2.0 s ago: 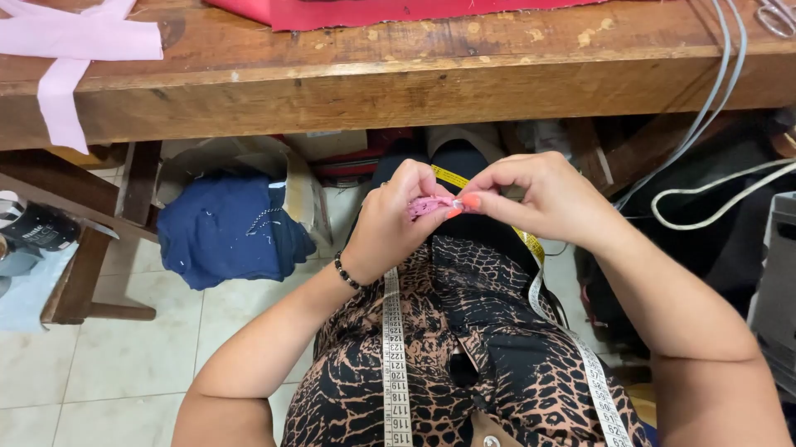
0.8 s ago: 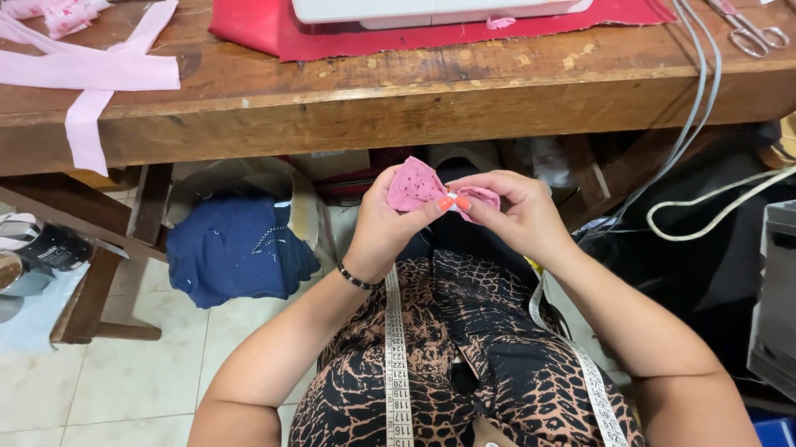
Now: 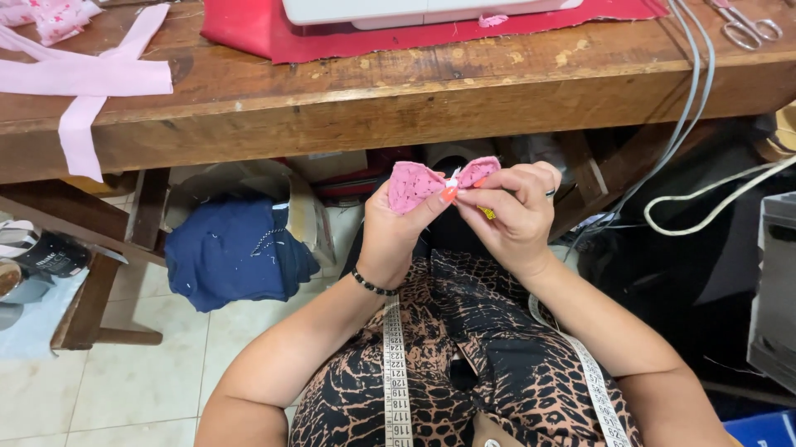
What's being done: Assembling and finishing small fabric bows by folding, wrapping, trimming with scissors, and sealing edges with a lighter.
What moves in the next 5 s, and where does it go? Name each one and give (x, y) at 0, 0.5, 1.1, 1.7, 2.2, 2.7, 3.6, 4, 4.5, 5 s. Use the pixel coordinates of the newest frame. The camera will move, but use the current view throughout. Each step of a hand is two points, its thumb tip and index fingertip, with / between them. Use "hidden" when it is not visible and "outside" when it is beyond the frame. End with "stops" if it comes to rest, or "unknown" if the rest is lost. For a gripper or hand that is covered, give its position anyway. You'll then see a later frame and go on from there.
pink fabric bow: (442, 183) (450, 177) (447, 184) (444, 204) (448, 204) (449, 198) (446, 172) (448, 174) (441, 174) (449, 180)
narrow white ribbon: (451, 181) (458, 181) (448, 197) (457, 219) (456, 214) (454, 210) (445, 184) (451, 187) (447, 191) (451, 200)
left hand: (452, 189)/(438, 181) (451, 177)/(441, 172) (433, 171)/(429, 163) (450, 194)/(449, 184) (460, 204)/(455, 186) (451, 192)/(447, 181) (442, 170)/(433, 156) (440, 169)/(430, 157) (431, 166)/(423, 162) (440, 178)/(427, 184)
right hand: (457, 192)/(461, 194) (469, 180)/(473, 149) (448, 214)/(443, 216) (468, 199)/(464, 191) (465, 189)/(469, 185) (457, 223)/(453, 220) (470, 202)/(451, 202) (450, 207)/(454, 211) (470, 199)/(461, 202) (460, 176)/(458, 172)

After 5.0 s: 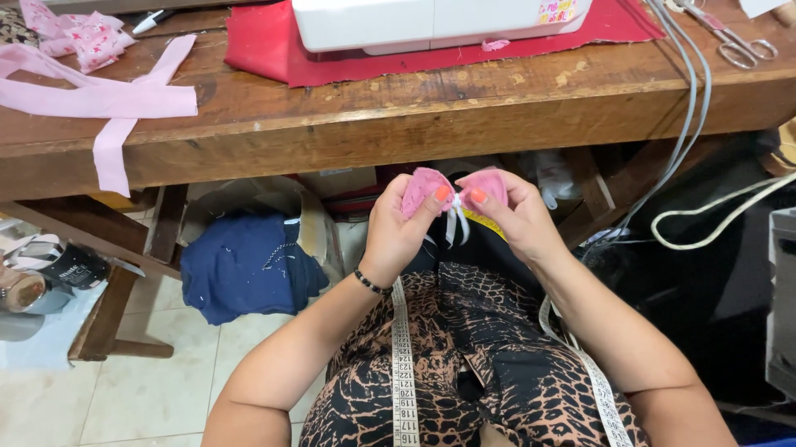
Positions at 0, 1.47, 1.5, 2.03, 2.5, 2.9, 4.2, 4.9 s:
pink fabric bow: (453, 192) (432, 210) (431, 209) (440, 199) (448, 216) (454, 221) (451, 189) (445, 188)
left hand: (444, 191)/(432, 196) (454, 203)/(444, 200) (455, 204)/(445, 200) (448, 196)/(437, 197) (457, 211)/(450, 198) (465, 226)/(452, 199) (447, 188)/(443, 187) (439, 190)/(433, 188)
right hand: (464, 188)/(462, 185) (451, 220)/(449, 219) (452, 219)/(449, 217) (464, 215)/(461, 216) (466, 202)/(466, 199) (466, 211)/(469, 209) (451, 207)/(452, 194) (454, 224)/(450, 215)

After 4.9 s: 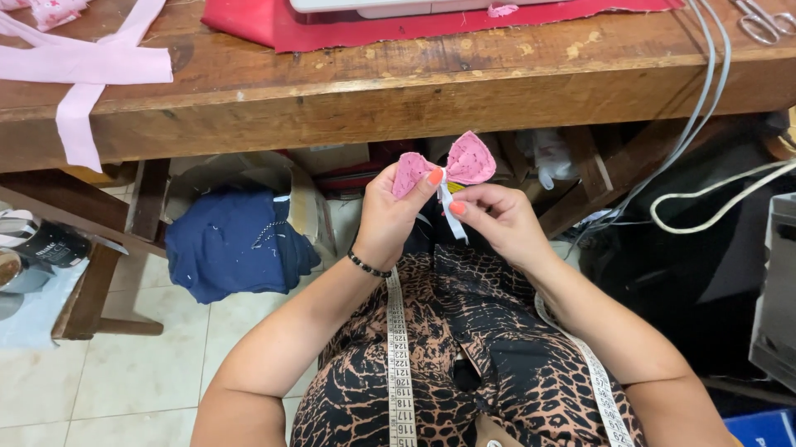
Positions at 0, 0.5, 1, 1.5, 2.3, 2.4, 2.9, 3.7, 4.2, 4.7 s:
pink fabric bow: (445, 168) (451, 176) (446, 174) (439, 196) (452, 203) (440, 205) (446, 204) (463, 193) (458, 198) (450, 201)
narrow white ribbon: (449, 205) (449, 203) (460, 211) (470, 211) (454, 220) (458, 220) (465, 204) (459, 204) (466, 213) (453, 216)
left hand: (439, 171)/(432, 168) (453, 176)/(446, 183) (455, 179)/(447, 181) (466, 203)/(459, 182) (457, 208)/(460, 190) (459, 214)/(461, 194) (462, 204)/(459, 186) (460, 204)/(455, 180) (456, 208)/(458, 190) (450, 205)/(448, 187)
right hand: (454, 206)/(449, 197) (466, 190)/(454, 201) (461, 194)/(461, 191) (464, 194)/(472, 194) (464, 219)/(463, 194) (456, 222)/(458, 202) (478, 190)/(481, 194) (469, 207)/(473, 202) (513, 261)/(502, 248) (469, 223)/(469, 221)

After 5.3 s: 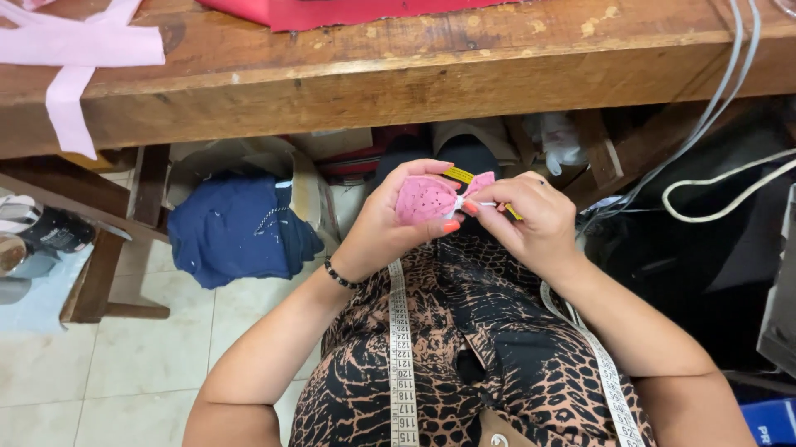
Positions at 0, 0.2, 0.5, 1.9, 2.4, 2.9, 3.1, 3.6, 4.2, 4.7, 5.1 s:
pink fabric bow: (442, 197) (414, 203) (398, 213) (390, 198) (393, 204) (402, 212) stops
narrow white ribbon: (458, 205) (419, 214) (402, 221) hidden (402, 225) (412, 221) (408, 217) (408, 220) (410, 223) (411, 225) (416, 228)
left hand: (462, 226)/(450, 167) (412, 217)/(399, 171) (393, 230)/(381, 199) (404, 228)/(409, 213) (391, 214)/(394, 218) (406, 223)/(412, 227) (412, 225)/(409, 232) (405, 228)/(405, 228) (411, 230)/(418, 225) (408, 226)/(412, 224) (409, 226)/(412, 223)
right hand: (468, 200)/(471, 198) (432, 211)/(435, 209) (416, 217)/(415, 219) (402, 237)/(405, 223) (410, 228)/(405, 223) (412, 220)/(408, 213) (412, 212)/(407, 205) (415, 235)/(415, 228) (416, 227)/(418, 222) (415, 229)/(412, 227) (422, 235)/(425, 227)

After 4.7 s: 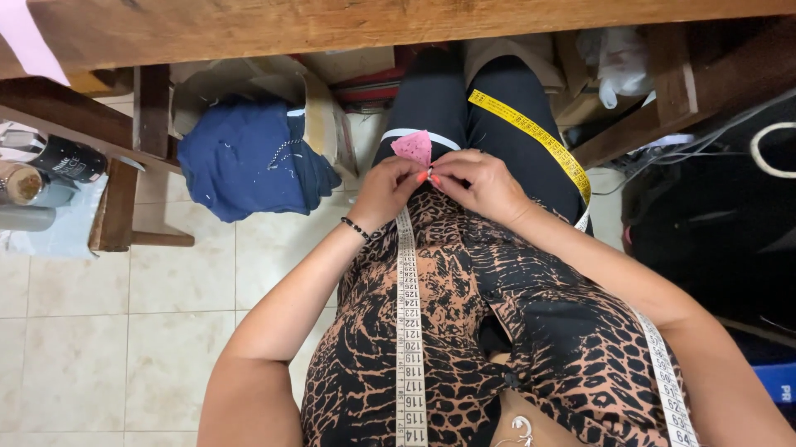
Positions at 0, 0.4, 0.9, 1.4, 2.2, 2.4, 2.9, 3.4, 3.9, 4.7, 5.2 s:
pink fabric bow: (415, 153) (418, 155) (424, 163) (423, 162) (461, 147) (465, 138) (479, 145) (468, 147) (489, 163) (495, 167) (486, 169)
narrow white ribbon: (429, 173) (434, 176) (431, 174) (426, 175) (452, 166) (462, 165) (492, 161) (491, 163) (488, 178) (501, 192) (500, 173)
left hand: (425, 174)/(430, 171) (427, 173)/(429, 170) (423, 177)/(424, 173) (412, 180)/(410, 175) (461, 154)/(444, 127) (457, 142)/(448, 125) (480, 144)/(463, 130) (453, 120)/(453, 140) (475, 155)/(460, 142) (491, 175)/(486, 170) (489, 173)/(484, 156)
right hand: (433, 178)/(430, 175) (441, 184)/(445, 175) (448, 172)/(445, 169) (446, 175)/(447, 172) (481, 155)/(482, 136) (483, 143)/(485, 128) (508, 122)/(507, 121) (498, 141)/(496, 138) (483, 171)/(489, 146) (505, 156)/(502, 149) (506, 172)/(510, 168)

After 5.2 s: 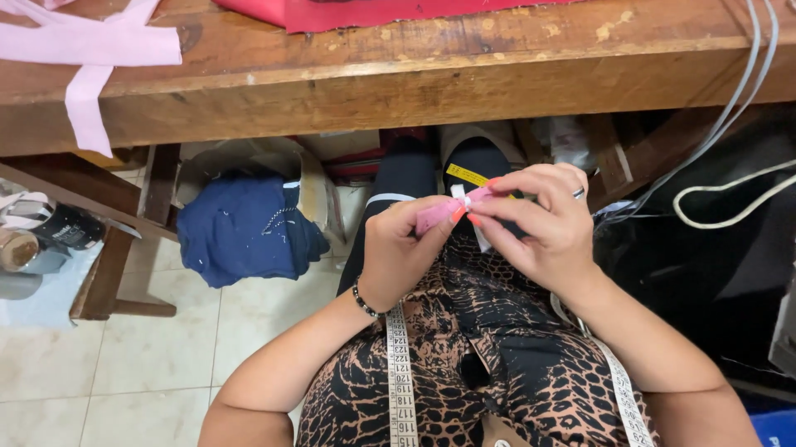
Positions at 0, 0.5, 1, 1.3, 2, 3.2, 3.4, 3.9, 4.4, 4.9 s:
pink fabric bow: (458, 209) (469, 216) (470, 217) (472, 219) (470, 228) (469, 226) (469, 223) (477, 224) (468, 206) (480, 181)
narrow white ribbon: (469, 211) (476, 229) (478, 231) (473, 237) (469, 247) (476, 249) (478, 251) (489, 245) (476, 226) (484, 204)
left hand: (461, 212)/(456, 199) (461, 219)/(467, 207) (466, 220)/(471, 208) (468, 218)/(470, 209) (476, 223)/(486, 218) (478, 222)/(480, 231) (472, 224)/(464, 238) (479, 219)/(476, 239) (472, 199)/(468, 196) (466, 179)/(471, 175)
right hand: (473, 211)/(476, 206) (477, 216)/(474, 202) (478, 213)/(476, 202) (483, 218)/(476, 209) (485, 239)/(488, 236) (488, 234)/(494, 230) (492, 234)/(491, 232) (502, 223)/(499, 217) (489, 196)/(493, 188) (495, 177)/(491, 172)

